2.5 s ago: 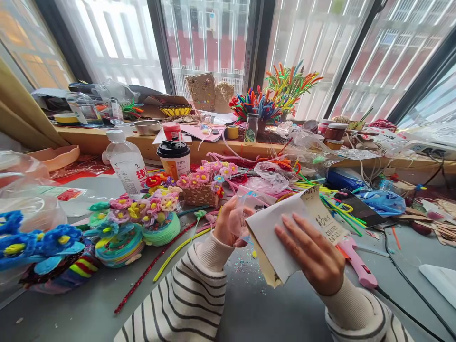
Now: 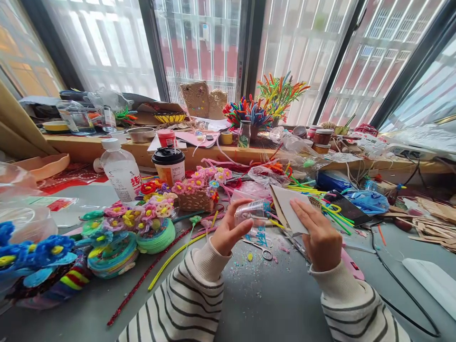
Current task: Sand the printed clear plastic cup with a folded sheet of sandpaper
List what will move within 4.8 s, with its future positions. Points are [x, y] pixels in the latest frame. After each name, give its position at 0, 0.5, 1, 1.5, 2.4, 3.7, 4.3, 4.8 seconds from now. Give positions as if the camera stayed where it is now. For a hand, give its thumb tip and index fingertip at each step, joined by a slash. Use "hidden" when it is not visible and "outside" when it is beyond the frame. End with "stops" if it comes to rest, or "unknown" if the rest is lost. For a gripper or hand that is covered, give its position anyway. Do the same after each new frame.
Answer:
clear plastic cup with blue print: [253, 219] [259, 223] [265, 230] [257, 226] [256, 227] [229, 206] [238, 199] [237, 198]
folded sheet of sandpaper: [294, 209] [288, 215] [291, 212] [293, 232] [299, 215] [294, 222] [304, 184] [299, 187]
left hand: [253, 221]/[251, 202] [262, 240]/[255, 204] [268, 252]/[260, 208] [266, 244]/[256, 208] [255, 244]/[256, 206] [219, 200]/[246, 211] [222, 198]/[249, 201] [221, 199]/[248, 201]
right hand: [311, 225]/[291, 203] [308, 229]/[290, 210] [311, 227]/[298, 208] [310, 232]/[295, 212] [318, 229]/[301, 206] [311, 232]/[297, 212] [312, 197]/[305, 178] [306, 194]/[295, 175]

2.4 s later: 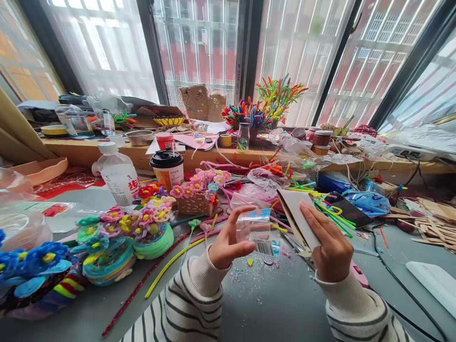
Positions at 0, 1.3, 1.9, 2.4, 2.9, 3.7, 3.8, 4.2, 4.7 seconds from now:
clear plastic cup with blue print: [255, 231] [227, 209] [237, 202] [236, 201] [236, 202] [242, 204] [243, 206] [252, 212] [243, 211]
folded sheet of sandpaper: [299, 219] [294, 225] [303, 186] [298, 189] [294, 197] [293, 202] [300, 199] [297, 199] [293, 199]
left hand: [254, 249]/[256, 210] [217, 203]/[246, 214] [221, 201]/[248, 203] [219, 202]/[248, 203] [219, 202]/[246, 203] [233, 211]/[235, 194] [235, 214]/[234, 193] [238, 224]/[244, 197] [224, 206]/[258, 215]
right hand: [319, 232]/[301, 209] [312, 235]/[297, 215] [312, 199]/[304, 180] [306, 196]/[294, 178] [309, 205]/[290, 188] [312, 208]/[291, 192] [317, 206]/[296, 190] [319, 205]/[296, 187] [306, 208]/[291, 188]

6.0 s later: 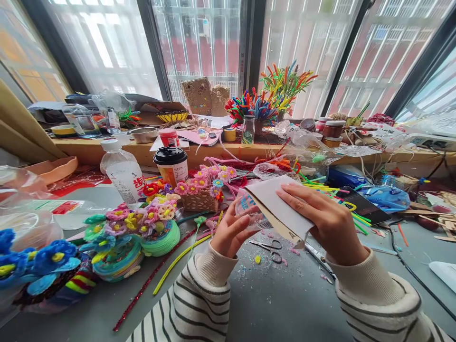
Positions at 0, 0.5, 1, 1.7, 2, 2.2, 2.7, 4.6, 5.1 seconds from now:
clear plastic cup with blue print: [250, 209] [254, 200] [248, 203] [238, 206] [234, 207] [232, 206] [234, 207] [226, 205] [231, 204]
folded sheet of sandpaper: [281, 207] [299, 188] [294, 188] [283, 207] [286, 212] [284, 213] [281, 208] [271, 221] [288, 197]
left hand: [250, 219]/[246, 196] [241, 207]/[240, 191] [241, 206]/[242, 196] [255, 219]/[234, 196] [255, 218]/[229, 195] [255, 219]/[228, 196] [253, 219]/[226, 196] [252, 218]/[220, 195] [248, 214]/[222, 195]
right hand: [303, 204]/[282, 190] [314, 198]/[298, 178] [316, 201]/[294, 181] [296, 209]/[278, 197] [292, 212]/[275, 199] [291, 214]/[273, 200] [286, 215]/[270, 201] [281, 220]/[265, 205] [311, 207]/[288, 186]

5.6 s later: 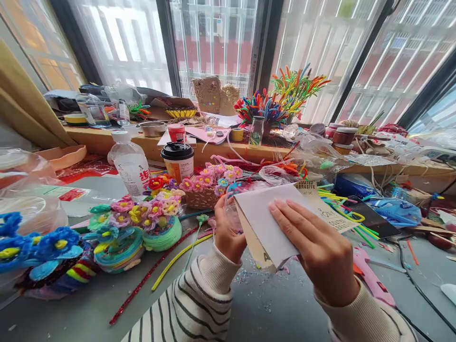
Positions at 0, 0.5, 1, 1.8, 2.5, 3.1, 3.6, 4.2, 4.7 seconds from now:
clear plastic cup with blue print: [234, 206] [242, 206] [243, 207] [244, 208] [241, 208] stops
folded sheet of sandpaper: [284, 221] [302, 199] [287, 222] [292, 214] [288, 218] stops
right hand: [294, 220]/[278, 203] [326, 211]/[304, 189] [299, 221]/[281, 206] [299, 220]/[283, 203] [308, 219]/[287, 203] [307, 223]/[286, 208] [307, 223]/[287, 208] [304, 225]/[284, 209] [302, 222]/[284, 209]

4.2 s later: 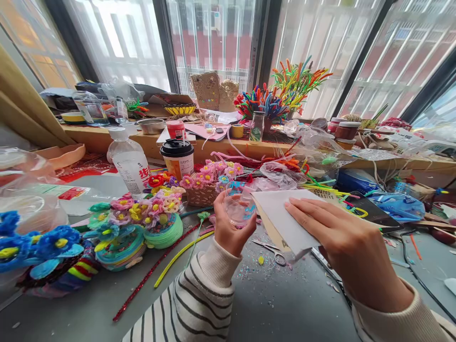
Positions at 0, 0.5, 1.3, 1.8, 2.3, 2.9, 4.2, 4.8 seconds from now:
clear plastic cup with blue print: [239, 203] [240, 204] [238, 204] [239, 204] [242, 202] [245, 203] [253, 203] [253, 215]
folded sheet of sandpaper: [292, 219] [292, 217] [290, 225] [289, 225] [307, 202] [300, 215] [327, 194] [330, 190]
left hand: [258, 216]/[229, 193] [259, 216]/[230, 193] [258, 217]/[229, 193] [258, 216]/[231, 194] [258, 215]/[236, 194] [263, 217]/[239, 195] [250, 209]/[254, 198] [224, 205]/[265, 210]
right hand: [307, 221]/[286, 206] [305, 219]/[286, 205] [305, 220]/[285, 206] [304, 220]/[285, 206] [334, 210]/[308, 191] [313, 220]/[292, 204] [340, 202]/[323, 182] [341, 202]/[324, 180]

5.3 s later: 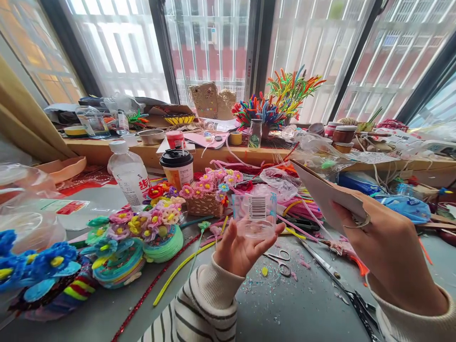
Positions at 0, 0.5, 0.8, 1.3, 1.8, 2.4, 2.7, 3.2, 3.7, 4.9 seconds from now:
folded sheet of sandpaper: [329, 195] [319, 198] [299, 217] [291, 217] [290, 223] [286, 224] [290, 219] [285, 224] [284, 224] [294, 211]
left hand: [233, 220]/[260, 213] [243, 219]/[261, 211] [249, 221]/[259, 211] [258, 221]/[256, 211] [268, 226]/[251, 212] [266, 228]/[249, 210] [264, 227]/[247, 208] [266, 228]/[243, 204] stops
right hand: [340, 208]/[325, 184] [339, 215]/[315, 189] [320, 225]/[294, 202] [309, 224]/[286, 208] [304, 228]/[282, 215] [304, 227]/[280, 213] [306, 223]/[285, 208] [303, 227]/[282, 212] [302, 227]/[283, 210] [306, 223]/[285, 205]

